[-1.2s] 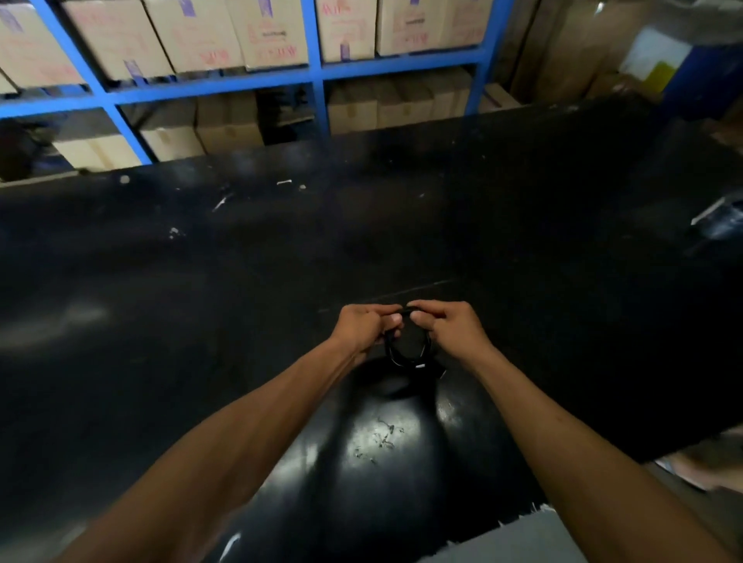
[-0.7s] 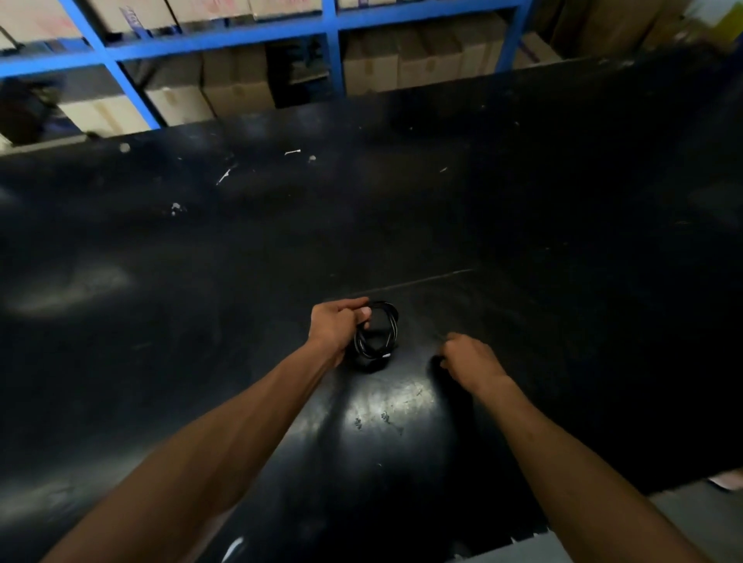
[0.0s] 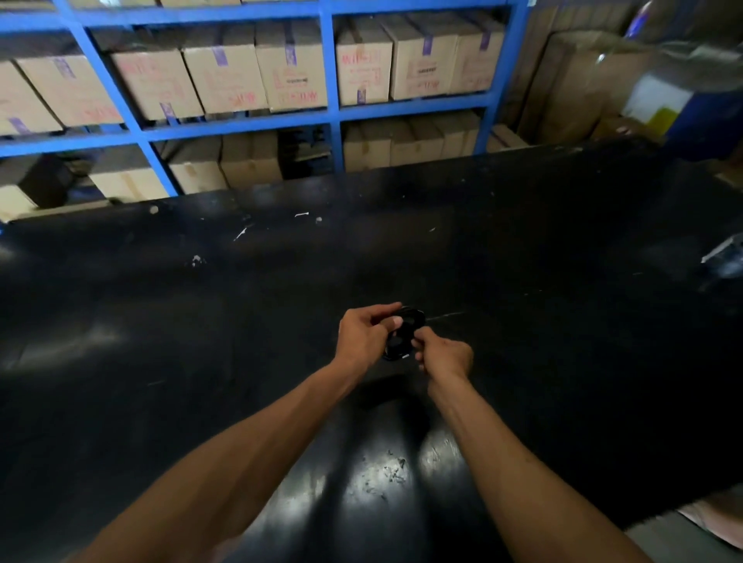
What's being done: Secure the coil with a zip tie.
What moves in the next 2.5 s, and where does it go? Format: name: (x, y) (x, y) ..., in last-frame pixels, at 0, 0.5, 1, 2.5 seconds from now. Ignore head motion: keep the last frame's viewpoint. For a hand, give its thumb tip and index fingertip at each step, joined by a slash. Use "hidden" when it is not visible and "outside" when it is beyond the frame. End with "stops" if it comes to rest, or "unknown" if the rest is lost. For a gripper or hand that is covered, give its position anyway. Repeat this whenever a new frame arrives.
coiled black cable: (404, 333) (421, 321) (412, 343) (404, 341)
thin black zip tie: (413, 335) (420, 317) (409, 324) (437, 334)
left hand: (396, 320)/(398, 304) (412, 314)/(400, 292) (404, 329)/(406, 311) (386, 360)/(387, 359)
right hand: (417, 335)/(412, 342) (425, 314)/(415, 311) (417, 329)/(418, 310) (440, 331)/(445, 312)

